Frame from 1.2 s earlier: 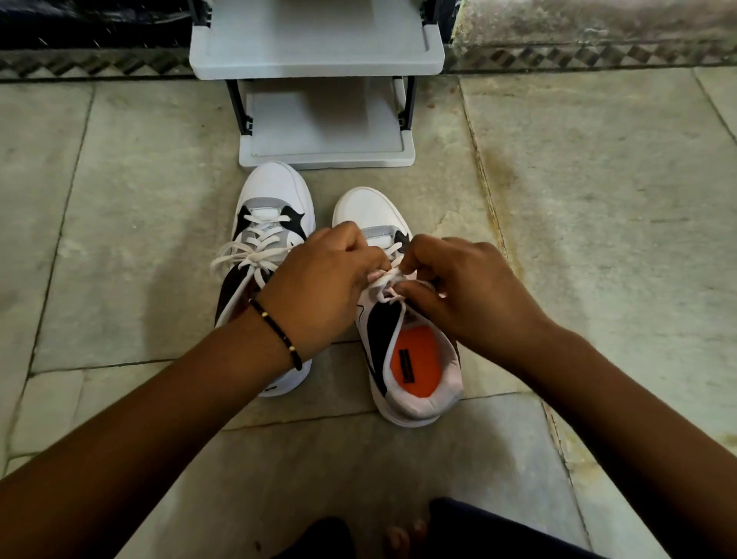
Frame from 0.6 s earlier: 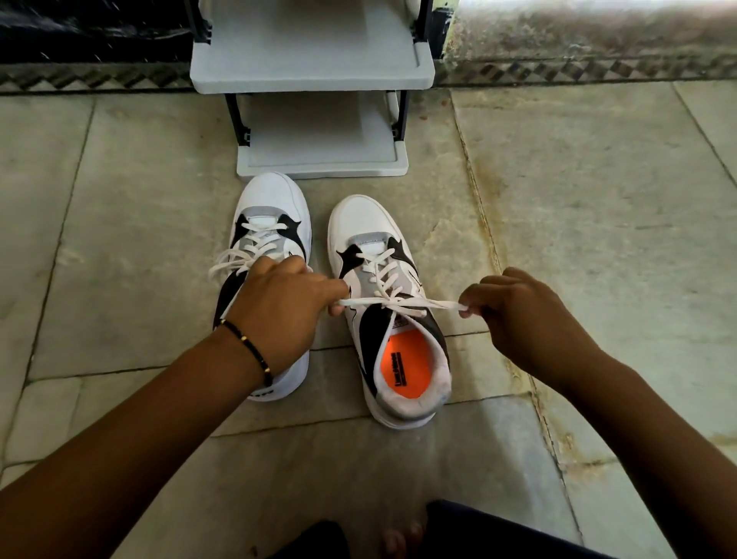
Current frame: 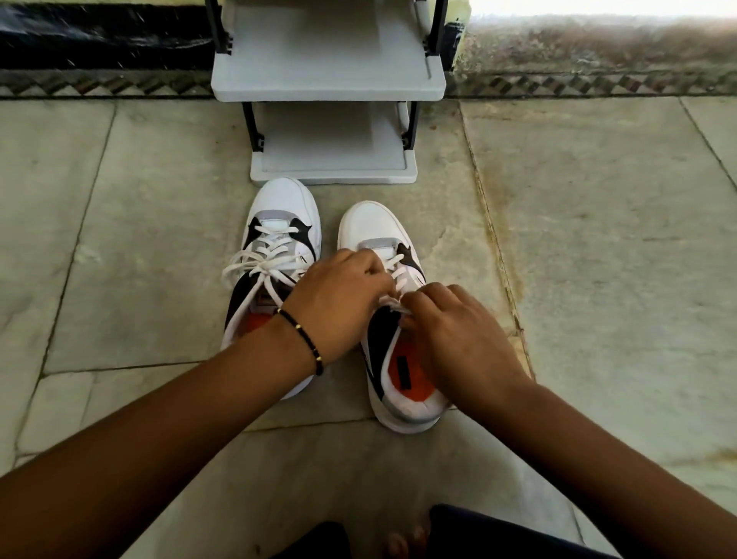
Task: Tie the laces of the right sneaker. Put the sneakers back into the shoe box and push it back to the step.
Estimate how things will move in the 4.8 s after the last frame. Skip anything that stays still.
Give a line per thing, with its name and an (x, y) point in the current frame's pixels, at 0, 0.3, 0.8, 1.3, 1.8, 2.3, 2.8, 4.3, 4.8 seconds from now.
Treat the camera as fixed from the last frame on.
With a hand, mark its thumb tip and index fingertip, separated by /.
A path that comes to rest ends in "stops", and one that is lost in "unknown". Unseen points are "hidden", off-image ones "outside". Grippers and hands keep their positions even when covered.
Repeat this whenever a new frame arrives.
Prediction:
white and black sneaker: (269, 277) (269, 277) (269, 277) (269, 277) (269, 277) (269, 277) (269, 277) (291, 313) (291, 314)
white and black sneaker: (391, 313) (394, 314) (394, 316) (393, 316) (393, 317) (391, 322) (388, 321) (379, 301) (387, 294)
left hand: (378, 295)/(395, 285) (361, 283)/(366, 287) (365, 304)/(376, 300) (357, 290)/(371, 290) (377, 293)/(366, 296) (364, 257)/(371, 295) (360, 249)/(364, 290) (297, 361)/(282, 341) (293, 367)/(318, 332)
right hand: (409, 327)/(408, 312) (426, 323)/(421, 323) (426, 308)/(419, 305) (428, 325)/(431, 317) (416, 302)/(426, 329) (420, 267)/(428, 297) (414, 264)/(414, 289) (397, 339)/(409, 297) (417, 346)/(415, 299)

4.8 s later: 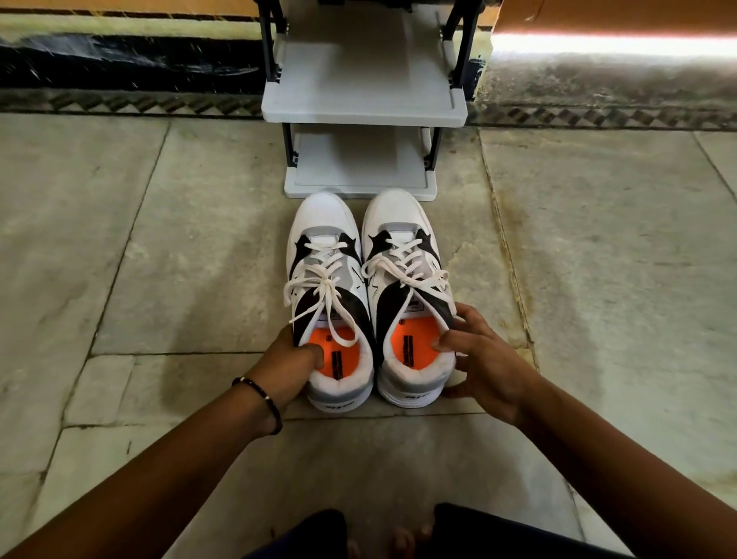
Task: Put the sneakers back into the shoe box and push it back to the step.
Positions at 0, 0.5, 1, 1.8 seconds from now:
white and black sneaker: (328, 300) (341, 137) hidden outside
white and black sneaker: (407, 297) (504, 188) outside outside
left hand: (317, 359)/(342, 327) (313, 286)/(354, 154) outside outside
right hand: (433, 346)/(432, 304) (537, 315)/(519, 231) outside outside

